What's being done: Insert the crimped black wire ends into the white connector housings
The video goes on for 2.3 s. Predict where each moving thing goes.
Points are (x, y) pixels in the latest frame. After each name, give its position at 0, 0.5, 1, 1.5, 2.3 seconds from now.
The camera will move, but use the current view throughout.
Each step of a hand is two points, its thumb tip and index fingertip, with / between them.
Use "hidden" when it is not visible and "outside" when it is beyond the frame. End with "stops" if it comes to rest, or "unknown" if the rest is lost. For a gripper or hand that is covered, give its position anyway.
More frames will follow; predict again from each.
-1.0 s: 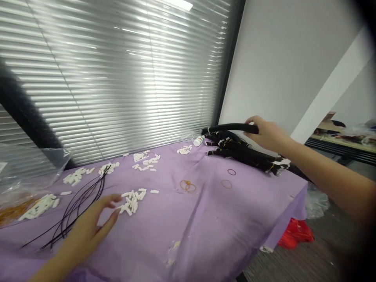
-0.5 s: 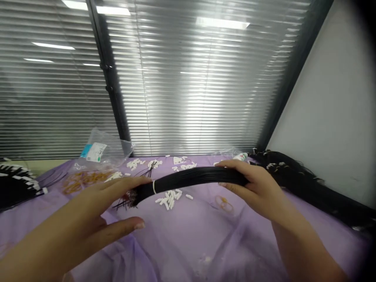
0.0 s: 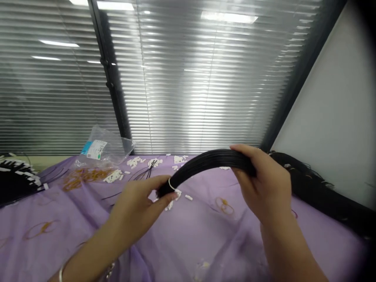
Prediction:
bundle of black crimped wires: (214, 158) (220, 159) (218, 156) (221, 153) (196, 217)
white rubber band: (171, 185) (173, 191) (179, 186) (181, 182) (169, 239)
left hand: (173, 193)/(175, 186) (169, 202)/(168, 189) (172, 193)/(176, 186) (178, 191)/(180, 183) (165, 231)/(168, 234)
right hand: (233, 163)/(230, 150) (237, 162)/(232, 150) (235, 159)/(231, 148) (237, 157)/(232, 147) (188, 231)/(185, 217)

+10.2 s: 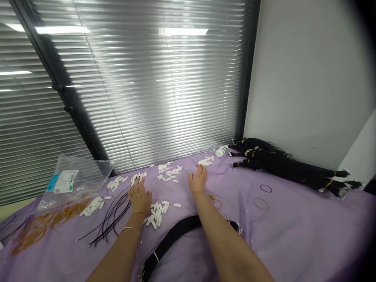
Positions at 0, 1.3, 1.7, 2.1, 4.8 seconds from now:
bundle of black crimped wires: (188, 224) (163, 242) (168, 238) stops
right hand: (191, 169)/(196, 164) (171, 232)/(167, 233) (167, 236)/(169, 235) (166, 238)/(169, 235) (167, 257)/(163, 237)

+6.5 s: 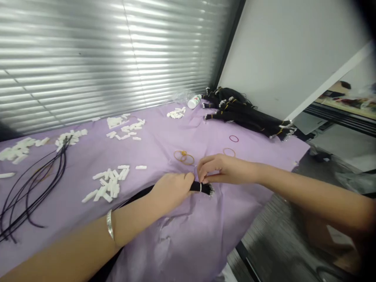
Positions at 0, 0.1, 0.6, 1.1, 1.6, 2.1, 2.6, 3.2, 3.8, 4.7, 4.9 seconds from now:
bundle of black crimped wires: (139, 196) (140, 195) (139, 196) (140, 196) (139, 196) (140, 194) (139, 197) (138, 196) (140, 218) (147, 208) (139, 214)
white rubber band: (201, 187) (202, 188) (203, 192) (211, 194) (213, 197) (215, 196) (217, 195) (211, 190) hidden hidden hidden
left hand: (193, 189)/(188, 185) (195, 190)/(189, 186) (188, 187)/(189, 189) (193, 190)/(189, 186) (195, 190)/(190, 186) (194, 190)/(189, 187) (200, 192)/(192, 186) (199, 188)/(192, 185) (196, 183)/(188, 182) (189, 188)/(187, 186) (184, 189)/(188, 180)
right hand: (204, 181)/(201, 184) (204, 184)/(202, 188) (206, 188)/(209, 194) (219, 191)/(222, 197) (218, 196)/(220, 198) (220, 199)/(222, 201) (223, 194)/(223, 196) (224, 189)/(226, 182) (243, 185)/(244, 184) (266, 160)/(269, 177) (265, 161)/(265, 182)

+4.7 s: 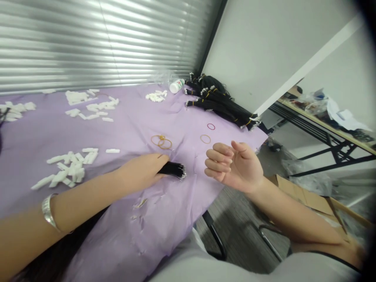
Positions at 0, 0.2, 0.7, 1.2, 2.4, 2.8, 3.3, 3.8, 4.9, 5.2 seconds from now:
bundle of black crimped wires: (117, 192) (108, 199) (93, 203) (59, 213) stops
right hand: (230, 142)/(231, 157) (228, 142)/(227, 161) (226, 145)/(223, 164) (167, 160)/(172, 185) (77, 199)/(70, 229) (74, 199)/(66, 231) (80, 204)/(66, 233) (65, 212)/(68, 233) (61, 231)/(79, 236) (68, 228)/(86, 234)

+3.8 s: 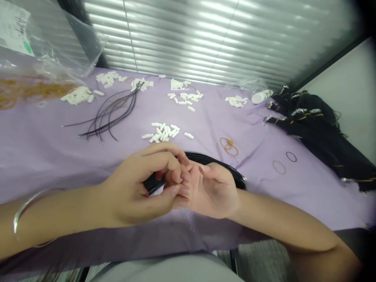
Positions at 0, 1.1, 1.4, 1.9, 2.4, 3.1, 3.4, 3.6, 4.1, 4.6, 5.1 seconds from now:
left hand: (175, 187)/(180, 187) (183, 182)/(200, 174) (182, 181)/(197, 176) (167, 166)/(176, 166) (150, 157)/(142, 164) (166, 183)/(159, 182) (170, 185)/(161, 184) (168, 184)/(158, 181) (169, 185)/(160, 183) stops
right hand: (201, 166)/(194, 181) (189, 177)/(199, 188) (192, 178)/(198, 189) (200, 183)/(200, 192) (200, 190)/(203, 201) (170, 194)/(192, 193) (175, 186)/(194, 193) (177, 180)/(193, 193) (174, 188)/(198, 189) stops

